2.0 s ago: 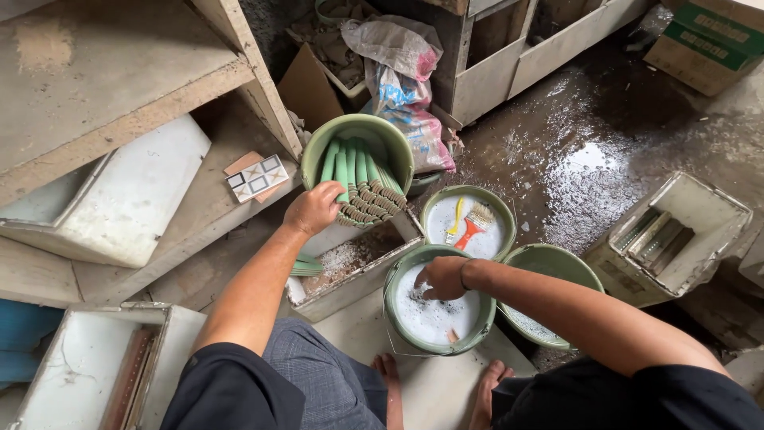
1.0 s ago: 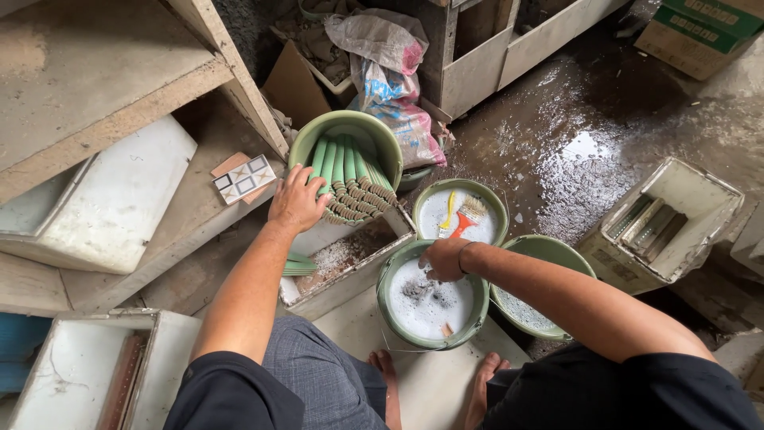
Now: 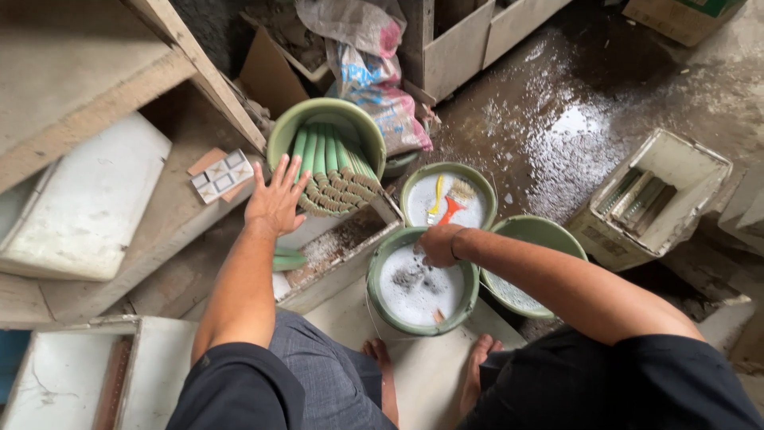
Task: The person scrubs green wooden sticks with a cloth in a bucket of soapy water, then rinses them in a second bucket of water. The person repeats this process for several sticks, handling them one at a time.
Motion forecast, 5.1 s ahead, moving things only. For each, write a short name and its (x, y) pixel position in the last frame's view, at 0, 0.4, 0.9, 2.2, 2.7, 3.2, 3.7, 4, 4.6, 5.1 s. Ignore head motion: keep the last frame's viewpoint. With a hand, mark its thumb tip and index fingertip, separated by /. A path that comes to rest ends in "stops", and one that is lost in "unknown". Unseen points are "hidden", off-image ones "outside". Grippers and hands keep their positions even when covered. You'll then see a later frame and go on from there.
grey cleaning cloth: (407, 278) (407, 278) (420, 268) (424, 258) (442, 249) (436, 277) (440, 264) (446, 260) (440, 272) (422, 277)
green stick with tan underside: (438, 317) (438, 317) (438, 317) (438, 317) (438, 317) (438, 317) (438, 317) (435, 302) (428, 271) (422, 293)
left hand: (304, 219)/(308, 172) (398, 251)/(399, 243) (409, 286)/(424, 280) (433, 273)/(434, 239) (428, 245)/(445, 231) (427, 268)/(427, 255) (426, 284)/(421, 277) (426, 301)/(422, 306) (407, 273)/(430, 271) (413, 310)/(428, 313)
right hand: (423, 264)/(420, 254) (422, 275)/(407, 260) (463, 284)/(473, 285) (425, 275)/(430, 265) (449, 257)/(455, 246) (442, 273)/(448, 260) (446, 262)/(452, 253) (453, 262)/(459, 245) (446, 263)/(450, 258) (428, 270)/(429, 270)

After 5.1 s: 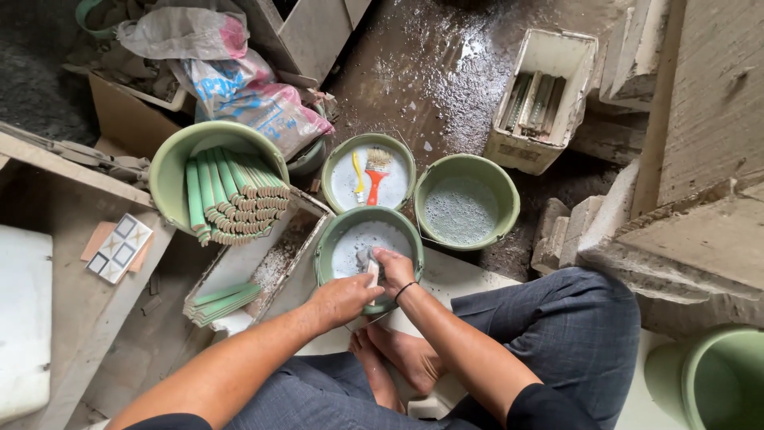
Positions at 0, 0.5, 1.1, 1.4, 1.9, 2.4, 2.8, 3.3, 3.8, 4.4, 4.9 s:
grey cleaning cloth: (368, 259) (362, 256) (368, 253) (365, 249) (370, 259) (371, 257) (367, 249) (357, 245) (359, 251) (350, 267) (356, 253)
green stick with tan underside: (372, 275) (369, 269) (367, 258) (355, 257) (362, 254) (367, 256) (364, 255) (343, 252) (365, 253) (359, 264) (360, 272)
left hand: (365, 297)/(381, 292) (359, 295)/(371, 286) (354, 279)/(344, 287) (346, 250)/(344, 264) (354, 287)/(353, 279) (358, 285)/(357, 280) (353, 287)/(353, 281) (331, 264)/(335, 257) (362, 270)/(365, 272) (357, 290)/(358, 288) (361, 295)/(359, 297)
right hand: (374, 248)/(376, 247) (370, 248)/(372, 245) (377, 235)/(379, 235) (372, 232)/(370, 229) (369, 250)/(384, 239) (380, 245)/(378, 243) (376, 236)/(374, 235) (366, 222)/(364, 223) (367, 240)/(364, 244) (359, 253)/(354, 256) (365, 243)/(359, 245)

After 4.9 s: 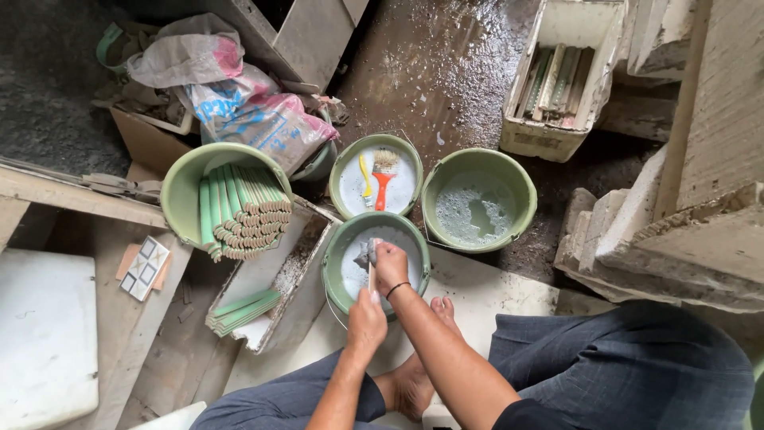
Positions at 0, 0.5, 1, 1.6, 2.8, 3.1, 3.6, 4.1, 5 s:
green stick with tan underside: (371, 275) (369, 275) (367, 264) (383, 276) (371, 240) (333, 223) (319, 248) (338, 265) (347, 275)
left hand: (373, 297)/(372, 299) (368, 289)/(370, 292) (365, 284)/(367, 285) (381, 294)/(384, 297) (348, 237)/(352, 245) (324, 203)/(334, 204) (292, 246)/(304, 239) (363, 245)/(358, 241) (359, 251)/(358, 260)
right hand: (376, 244)/(372, 246) (374, 247)/(369, 252) (369, 257)/(365, 264) (384, 242)/(381, 246) (374, 243)/(374, 247) (357, 253)/(356, 253) (370, 238)/(367, 234) (382, 232)/(384, 240) (377, 233)/(373, 236)

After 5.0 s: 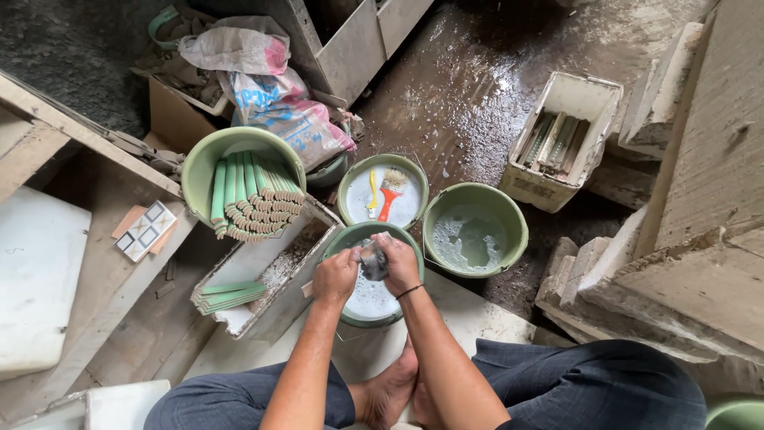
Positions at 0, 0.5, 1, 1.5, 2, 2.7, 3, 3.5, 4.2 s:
grey cleaning cloth: (374, 260) (372, 252) (378, 246) (363, 258) (372, 253) (371, 252) (363, 257) stops
green stick with tan underside: (341, 270) (358, 259) (365, 265) (371, 247) (375, 255) (372, 277) (367, 244) (341, 220) (322, 222)
left hand: (357, 250)/(353, 259) (357, 257)/(354, 266) (371, 258)/(372, 263) (362, 278)/(365, 284) (366, 280)/(366, 285) (368, 295)/(368, 303) (358, 269)/(364, 286) (329, 194)/(339, 202) (315, 210)/(328, 221)
right hand: (378, 234)/(373, 237) (374, 233)/(377, 230) (379, 233)/(381, 227) (373, 243)/(367, 250) (373, 235)/(369, 238) (380, 231)/(373, 235) (366, 239)/(361, 243) (348, 252)/(349, 257) (352, 247)/(350, 249)

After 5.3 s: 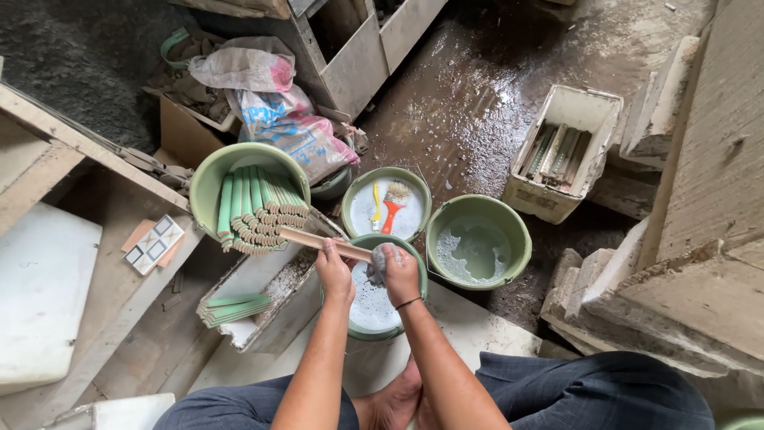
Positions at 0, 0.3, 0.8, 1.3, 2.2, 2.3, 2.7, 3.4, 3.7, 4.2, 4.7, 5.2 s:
grey cleaning cloth: (378, 265) (390, 259) (388, 253) (380, 265) (386, 262) (392, 262) (388, 258) (406, 240) (379, 264) (375, 264) (381, 264) (392, 258)
green stick with tan underside: (331, 245) (341, 248) (384, 280) (378, 284) (378, 287) (383, 290) (383, 283) (377, 276) (378, 255) (375, 257) (381, 271) (382, 281)
left hand: (324, 239)/(339, 239) (340, 244)/(345, 240) (389, 294)/(382, 282) (377, 294)/(378, 291) (374, 300)/(375, 295) (378, 307)/(379, 300) (380, 298)/(380, 290) (378, 294)/(377, 285) (377, 277)/(376, 278) (368, 285)/(367, 288) (371, 293)/(370, 288) (376, 300)/(374, 299)
right hand: (381, 244)/(376, 257) (401, 233)/(388, 240) (397, 236)/(396, 229) (387, 246)/(392, 240) (383, 246)/(417, 235) (393, 242)/(425, 233) (400, 242)/(398, 239) (408, 232)/(412, 241) (375, 252)/(384, 250) (354, 263)/(360, 260) (378, 244)/(377, 249) (394, 239)/(394, 242)

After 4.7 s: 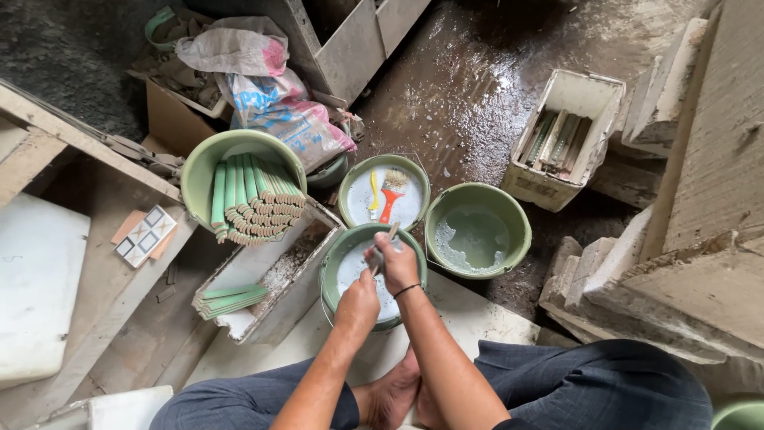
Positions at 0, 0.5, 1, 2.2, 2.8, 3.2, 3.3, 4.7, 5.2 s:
grey cleaning cloth: (380, 253) (390, 247) (385, 250) (372, 251) (353, 253) (372, 243) (377, 243) (357, 276) (357, 276)
green stick with tan underside: (380, 260) (380, 271) (375, 273) (367, 255) (328, 223) (285, 212) (295, 222) (358, 192) (424, 215)
left hand: (369, 283)/(368, 278) (374, 290)/(372, 289) (369, 292)/(368, 293) (372, 216)/(365, 229) (307, 194)/(309, 208) (235, 196)/(253, 199) (244, 205)/(262, 208) (362, 177)/(363, 171) (433, 204)/(428, 201)
right hand: (376, 233)/(375, 239) (392, 228)/(392, 231) (386, 233)/(386, 234) (352, 251)/(368, 223) (338, 260)/(349, 225) (356, 245)/(361, 228) (372, 231)/(368, 221) (384, 180)/(386, 171) (465, 189)/(467, 189)

